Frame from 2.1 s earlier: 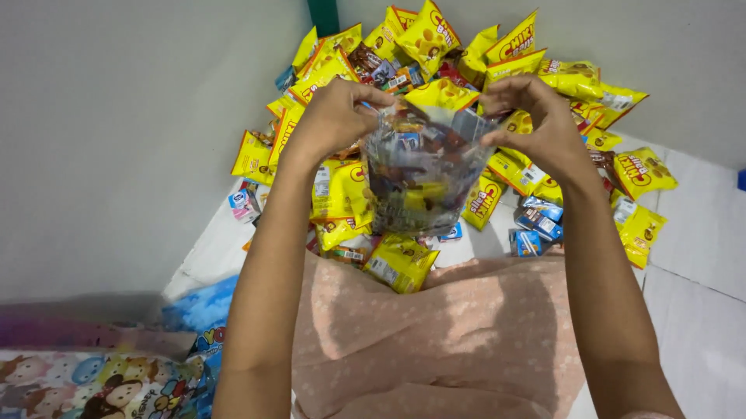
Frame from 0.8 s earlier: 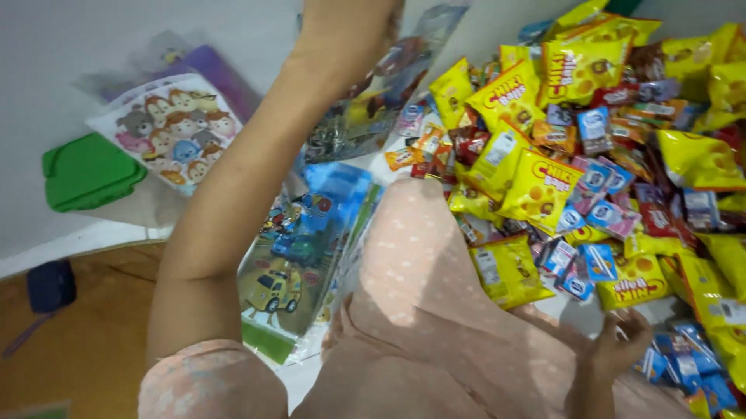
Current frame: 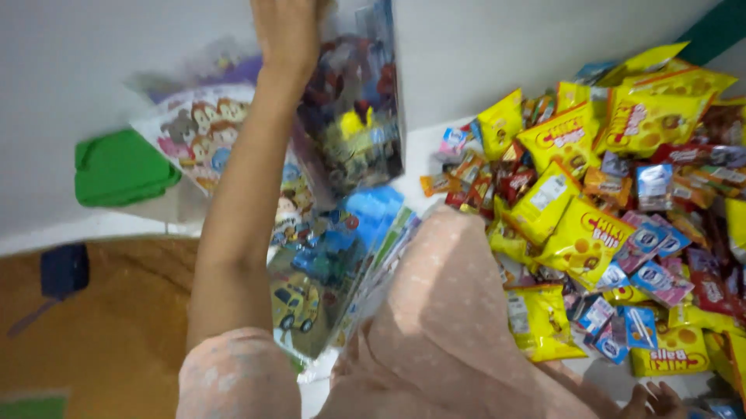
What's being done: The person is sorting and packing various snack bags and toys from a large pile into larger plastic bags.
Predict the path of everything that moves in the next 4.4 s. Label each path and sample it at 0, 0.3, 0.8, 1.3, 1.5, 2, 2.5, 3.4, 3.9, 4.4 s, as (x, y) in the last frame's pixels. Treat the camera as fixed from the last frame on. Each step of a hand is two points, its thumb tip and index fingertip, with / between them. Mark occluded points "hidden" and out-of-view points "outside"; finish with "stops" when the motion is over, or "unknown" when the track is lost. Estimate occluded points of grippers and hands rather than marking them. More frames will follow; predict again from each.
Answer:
Spider-Man plastic goodie bag: (353, 105) (331, 124) stops
blue Tayo plastic goodie bag: (326, 258) (326, 258) (316, 263) (345, 259) (465, 206) (676, 350) (675, 282) (688, 293) (677, 301) (688, 303)
left hand: (337, 44)/(342, 30) (381, 199)/(384, 180) (353, 237)/(356, 228) (348, 223)/(352, 212) (459, 247)/(496, 253) (594, 343)/(570, 342) (554, 285)/(570, 280) (574, 310)/(569, 304) (569, 316)/(556, 300) (598, 347)/(586, 343)
right hand: (644, 376)/(665, 383) (638, 385)/(661, 389) (637, 388)/(658, 390) (640, 385)/(661, 387) (642, 385)/(662, 385) (697, 403)/(641, 367) (632, 378)/(655, 358) (629, 379)/(635, 368) (605, 368)/(612, 370) (598, 360)/(606, 363)

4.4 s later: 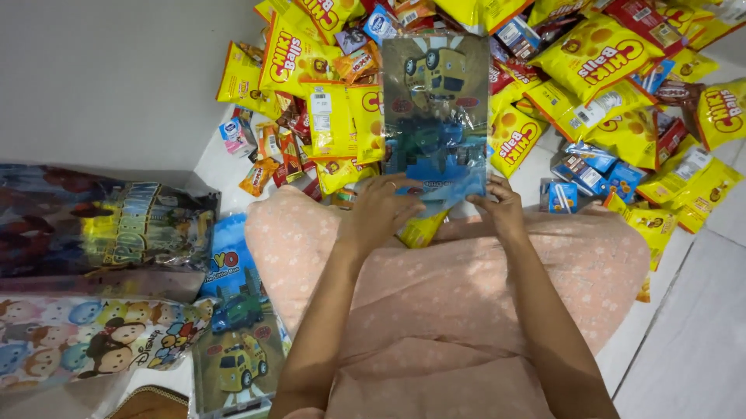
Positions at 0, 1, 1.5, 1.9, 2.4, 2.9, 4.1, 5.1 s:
blue Tayo plastic goodie bag: (435, 120) (431, 102) (439, 104) (436, 107) (438, 108) (447, 106) (437, 104) (434, 98)
pink and blue milk carton: hidden (539, 167) (440, 158) (449, 162) (468, 158) stops
red Good Time cookie packet: hidden hidden hidden hidden hidden hidden (516, 123) (457, 172)
yellow Chiki Balls snack bag: (484, 9) (484, 9) (484, 9) (484, 9) (484, 9) (484, 9) (484, 9) outside
left hand: (424, 204)/(420, 207) (380, 181)/(402, 146) (404, 189)/(418, 156) (392, 179)/(410, 148) (406, 166)/(413, 150) (412, 177)/(412, 173) (401, 173)/(410, 153) (406, 170)/(412, 153)
right hand: (465, 197)/(473, 193) (527, 170)/(529, 155) (433, 175)/(435, 138) (458, 170)/(453, 152) (520, 151)/(516, 133) (564, 156)/(565, 139) (529, 114)/(537, 105) (471, 44)/(454, 15)

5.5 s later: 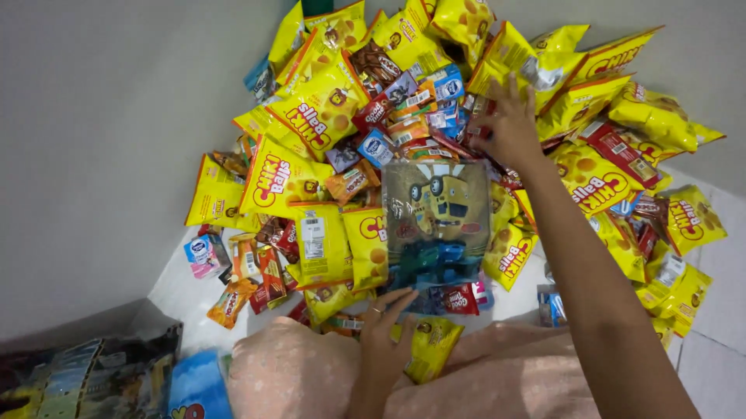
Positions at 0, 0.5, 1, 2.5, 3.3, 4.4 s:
blue Tayo plastic goodie bag: (436, 235) (435, 237) (439, 239) (443, 243) (446, 240) (449, 253)
brown chocolate snack packet: (648, 209) (648, 209) (648, 209) (648, 209) (648, 211) (446, 320)
yellow Chiki Balls snack bag: (521, 68) (528, 78) (526, 109) stops
right hand: (471, 144)/(468, 130) (468, 139)/(482, 148) (478, 109)/(472, 87) (470, 294)/(479, 300) (661, 221)/(660, 214) (465, 333)/(453, 316)

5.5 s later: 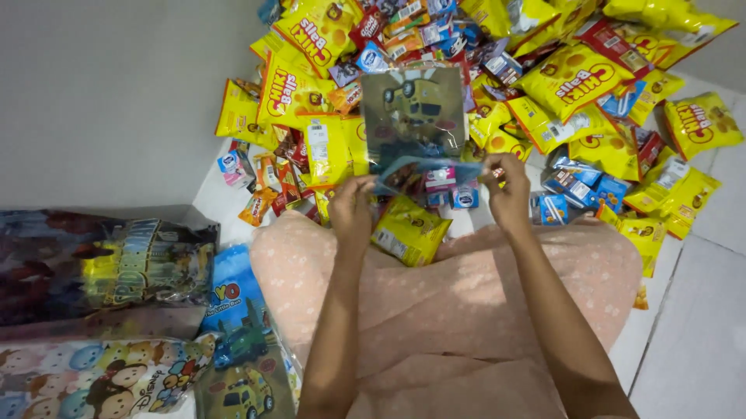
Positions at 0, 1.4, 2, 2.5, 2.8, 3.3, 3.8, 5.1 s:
blue Tayo plastic goodie bag: (415, 128) (439, 131) (432, 118) (437, 115) (419, 119) (425, 121) (436, 119) (391, 143)
left hand: (370, 182)/(376, 180) (356, 83)/(331, 63) (421, 204)/(403, 189) (420, 198)/(399, 182) (426, 213)/(409, 190) (408, 193)/(396, 188) (417, 182)/(402, 181) (413, 176)/(424, 180)
right hand: (484, 167)/(484, 166) (524, 64)/(537, 59) (439, 208)/(448, 197) (442, 197)/(451, 189) (443, 194)/(453, 186) (449, 183)/(456, 197) (452, 181)/(462, 186) (453, 243)/(456, 189)

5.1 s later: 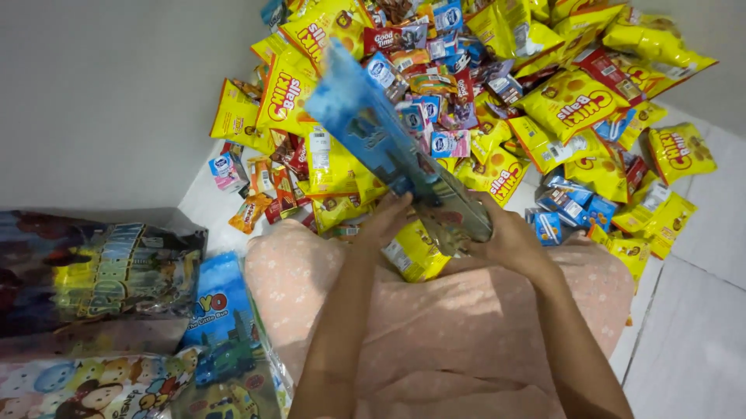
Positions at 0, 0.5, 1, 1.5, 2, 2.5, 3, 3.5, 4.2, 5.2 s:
blue Tayo plastic goodie bag: (396, 151) (428, 111) (424, 98) (397, 106) (484, 101) (465, 135) (480, 163) (491, 170) (491, 175) (512, 191)
left hand: (419, 185)/(427, 190) (411, 179)/(400, 156) (405, 138)/(393, 122) (389, 144)/(375, 111) (428, 131)/(418, 141) (437, 164)/(414, 149) (444, 98)/(431, 85) (448, 102)/(457, 86) (459, 135)/(461, 137) (411, 201)/(454, 158)
right hand: (456, 255)/(460, 200) (469, 223)/(479, 206) (488, 227)/(489, 175) (490, 235)/(491, 196) (481, 211)/(485, 162) (470, 194)/(472, 180) (553, 107)/(577, 88) (587, 93)/(576, 81) (543, 73)/(541, 90) (568, 220)/(534, 142)

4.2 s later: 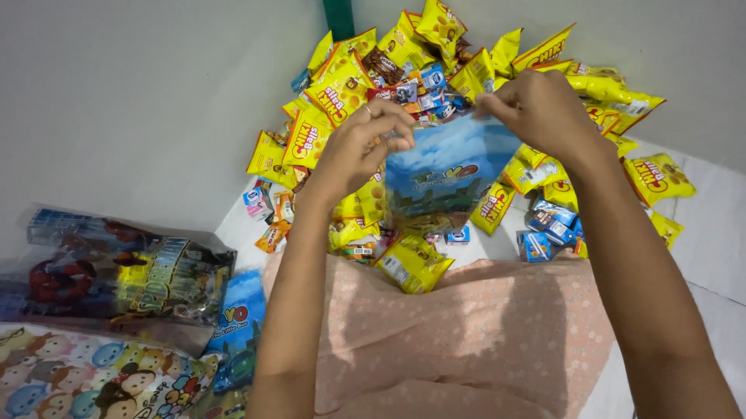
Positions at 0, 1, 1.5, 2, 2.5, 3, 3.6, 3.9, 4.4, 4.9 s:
blue Tayo plastic goodie bag: (443, 175) (457, 184) (451, 204) (451, 154) (447, 160) (445, 172) (454, 163) (455, 164) (438, 170) (436, 160)
yellow Chiki Balls snack bag: (534, 172) (534, 172) (534, 172) (534, 172) (534, 172) (562, 171) (619, 138) (607, 5) (482, 97) hidden
left hand: (409, 142)/(414, 145) (383, 191)/(413, 162) (400, 211)/(418, 176) (378, 161)/(405, 130) (385, 159)/(410, 125) (383, 170)/(402, 133) (394, 161)/(410, 129) (397, 158)/(412, 127) (383, 137)/(401, 112) (378, 131)/(392, 111)
right hand: (473, 105)/(478, 117) (506, 208)/(471, 150) (520, 227)/(486, 174) (524, 144)/(523, 104) (562, 235)/(567, 222) (540, 170)/(536, 183) (618, 165)/(599, 148) (572, 94)/(580, 36) (487, 151)/(494, 99) (490, 169)/(491, 107)

